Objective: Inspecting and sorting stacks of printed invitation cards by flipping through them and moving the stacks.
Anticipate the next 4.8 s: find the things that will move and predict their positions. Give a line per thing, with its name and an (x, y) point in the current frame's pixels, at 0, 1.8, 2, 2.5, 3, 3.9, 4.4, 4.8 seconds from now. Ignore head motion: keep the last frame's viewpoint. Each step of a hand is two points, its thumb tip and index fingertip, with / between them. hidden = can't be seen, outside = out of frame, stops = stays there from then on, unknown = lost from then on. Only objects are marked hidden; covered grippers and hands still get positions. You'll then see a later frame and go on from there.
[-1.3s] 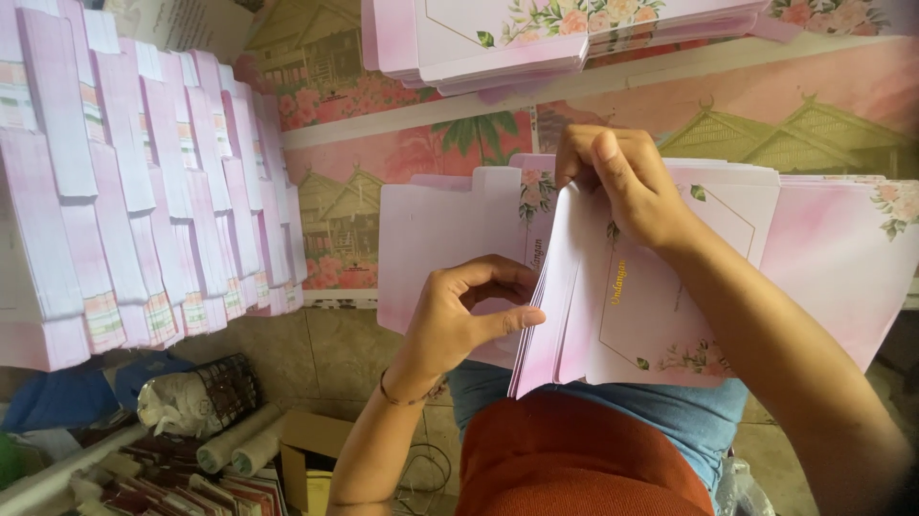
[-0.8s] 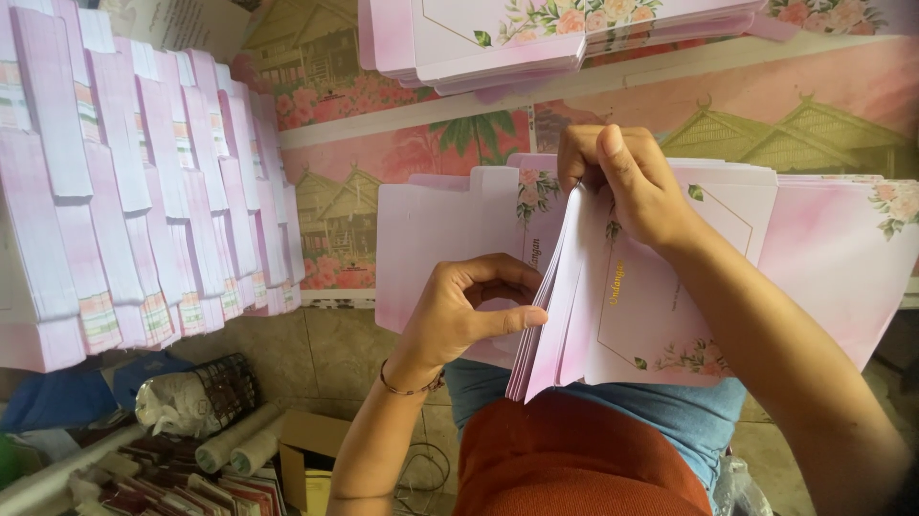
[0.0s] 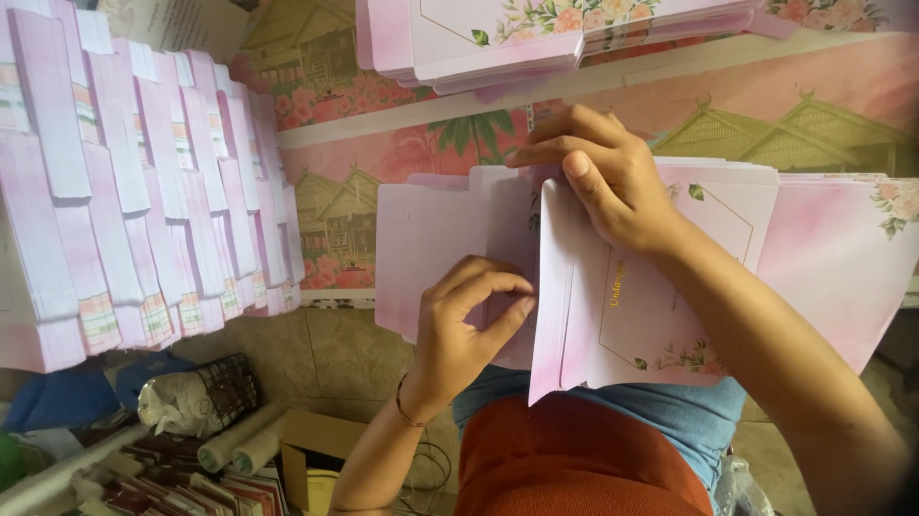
stack of pink floral invitation cards: (445, 241) (445, 241) (445, 241) (574, 287) (514, 275) (556, 349) (535, 336) (517, 330)
stack of pink floral invitation cards: (696, 280) (808, 30) outside outside stops
left hand: (533, 294)/(532, 292) (586, 191)/(497, 38) outside (393, 173)/(312, 168) (392, 190)/(387, 216) (364, 355)/(320, 291) (370, 345)/(304, 298) (389, 344)/(298, 295)

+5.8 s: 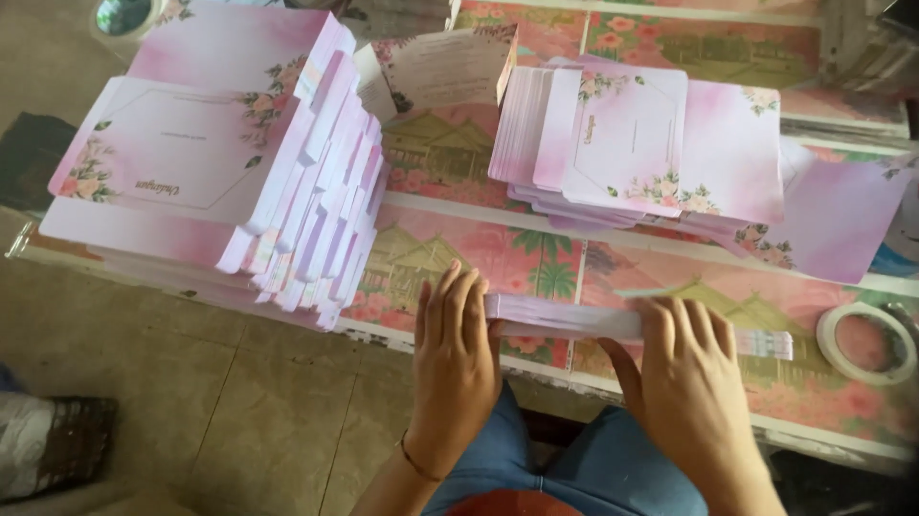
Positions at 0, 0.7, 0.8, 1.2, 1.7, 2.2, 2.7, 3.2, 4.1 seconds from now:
stack of pink floral invitation cards: (625, 322) (599, 336) (584, 340) (488, 111) outside (193, 121) (180, 119) (194, 128) (194, 128)
stack of pink floral invitation cards: (642, 143) (642, 143) (642, 143) (642, 143) (642, 143) (642, 143) (642, 143) (642, 143) (625, 153)
left hand: (504, 321)/(485, 285) (477, 311)/(471, 293) (466, 308)/(459, 285) (255, 347)/(143, 301) outside (84, 218)/(123, 235) (93, 225)/(114, 221) (409, 202)/(403, 191) (521, 159)/(487, 148)
right hand: (602, 347)/(634, 307) (542, 323)/(547, 299) (539, 319)/(546, 295) (627, 120)/(658, 118) outside (252, 45)/(290, 77) (291, 7)/(328, 58) (767, 188)/(769, 209) (706, 189)/(702, 186)

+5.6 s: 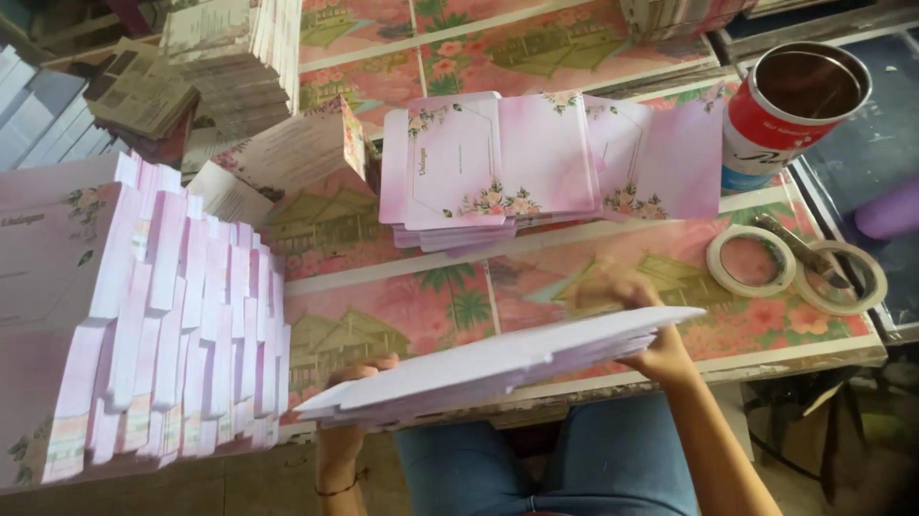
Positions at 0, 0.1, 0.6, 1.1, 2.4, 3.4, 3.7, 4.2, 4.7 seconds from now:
stack of pink floral invitation cards: (495, 367) (486, 357) (480, 364) (471, 328) (495, 361) (443, 374) (454, 373) (460, 367) (473, 367)
left hand: (353, 392)/(369, 369) (376, 391)/(345, 345) (390, 397)/(322, 310) (402, 392)/(315, 307) (393, 376)/(374, 339) (385, 433)/(373, 423) (398, 430)/(390, 421) (373, 424)/(358, 405) (379, 410)/(356, 413)
right hand: (620, 357)/(618, 266) (597, 351)/(591, 303) (592, 359)/(610, 264) (560, 351)/(590, 270) (573, 360)/(565, 309) (531, 365)/(561, 324) (464, 418)/(463, 359) (490, 405)/(482, 352) (511, 398)/(501, 348)

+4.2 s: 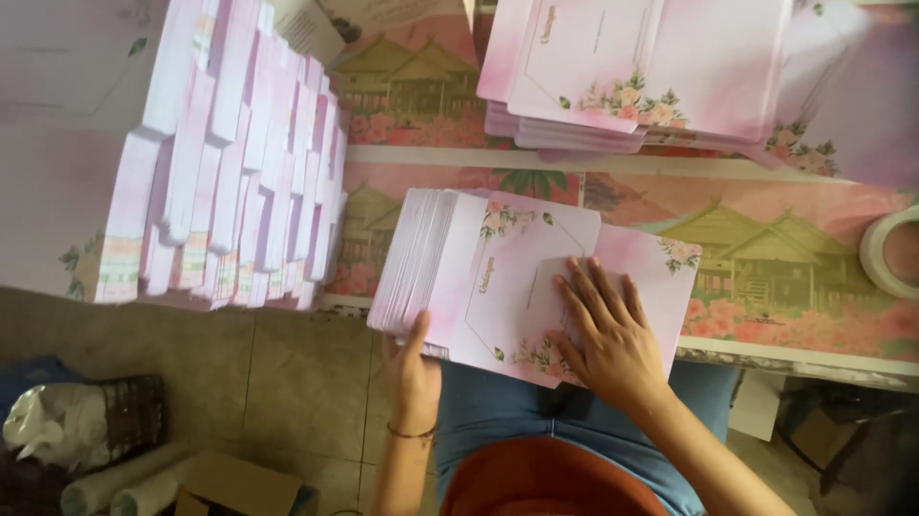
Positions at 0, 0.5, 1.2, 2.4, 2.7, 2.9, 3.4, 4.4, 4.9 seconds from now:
stack of pink floral invitation cards: (534, 291) (547, 294) (576, 292) (584, 282) (579, 279) (573, 276) (564, 265) (564, 265) (571, 272)
left hand: (421, 324)/(405, 298) (429, 311)/(400, 305) (425, 318)/(414, 291) (424, 309)/(426, 280) (405, 296)/(408, 277) (422, 285)/(421, 258) (438, 282)/(443, 253) (420, 275)/(428, 237) (424, 278)/(428, 251)
right hand: (551, 338)/(558, 281) (575, 336)/(579, 281) (613, 334)/(608, 280) (437, 163)/(447, 199) (472, 166)/(465, 203) (471, 156)/(462, 203) (487, 149)/(479, 205) (477, 149)/(464, 201) (474, 159)/(461, 197)

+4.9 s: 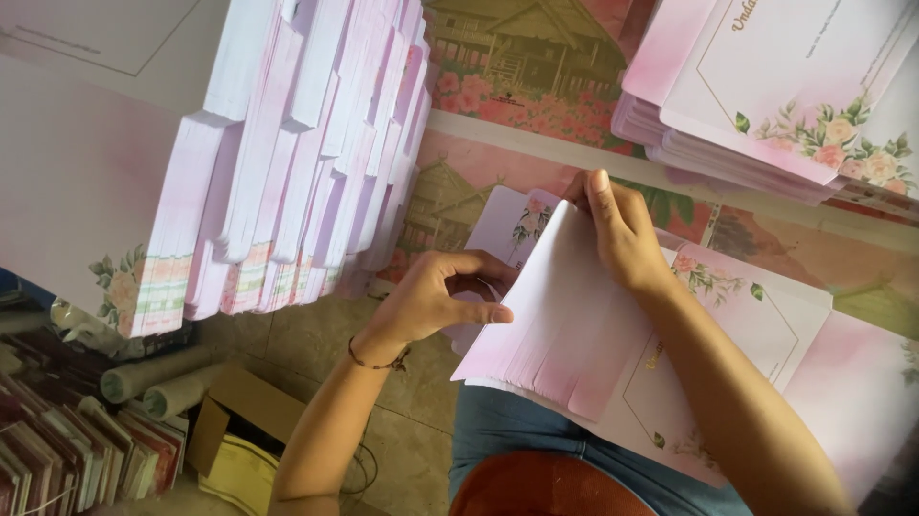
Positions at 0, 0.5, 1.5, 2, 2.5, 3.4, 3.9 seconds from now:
left hand: (511, 323)/(517, 284) (509, 310)/(518, 282) (508, 301)/(520, 263) (533, 323)/(535, 290) (517, 302)/(526, 265) (538, 325)/(544, 295) (545, 314)/(545, 288)
right hand: (598, 175)/(562, 213) (606, 174)/(569, 221) (601, 172)/(566, 211) (606, 174)/(570, 227) (605, 179)/(567, 216) (624, 171)/(595, 233) (605, 175)/(581, 232)

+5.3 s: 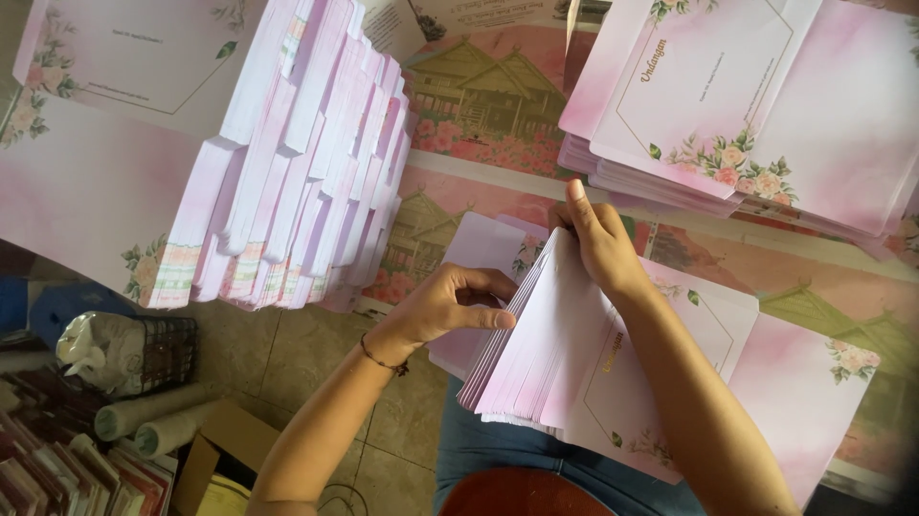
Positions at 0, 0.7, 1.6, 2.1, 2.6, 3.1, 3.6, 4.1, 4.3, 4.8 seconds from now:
stack of pink floral invitation cards: (658, 361) (662, 362) (666, 367) (672, 369) (670, 366) (647, 365) (586, 346) stops
left hand: (517, 328)/(525, 302) (515, 323)/(525, 295) (527, 335)/(533, 302) (506, 313)/(513, 269) (535, 341)/(539, 314) (515, 320)/(522, 272) (533, 343)/(542, 310) stops
right hand: (570, 183)/(562, 249) (574, 182)/(567, 250) (573, 187)/(554, 255) (553, 199)/(519, 220) (581, 179)/(540, 246) (559, 192)/(535, 216) (591, 183)/(560, 251) (586, 184)/(564, 254) stops

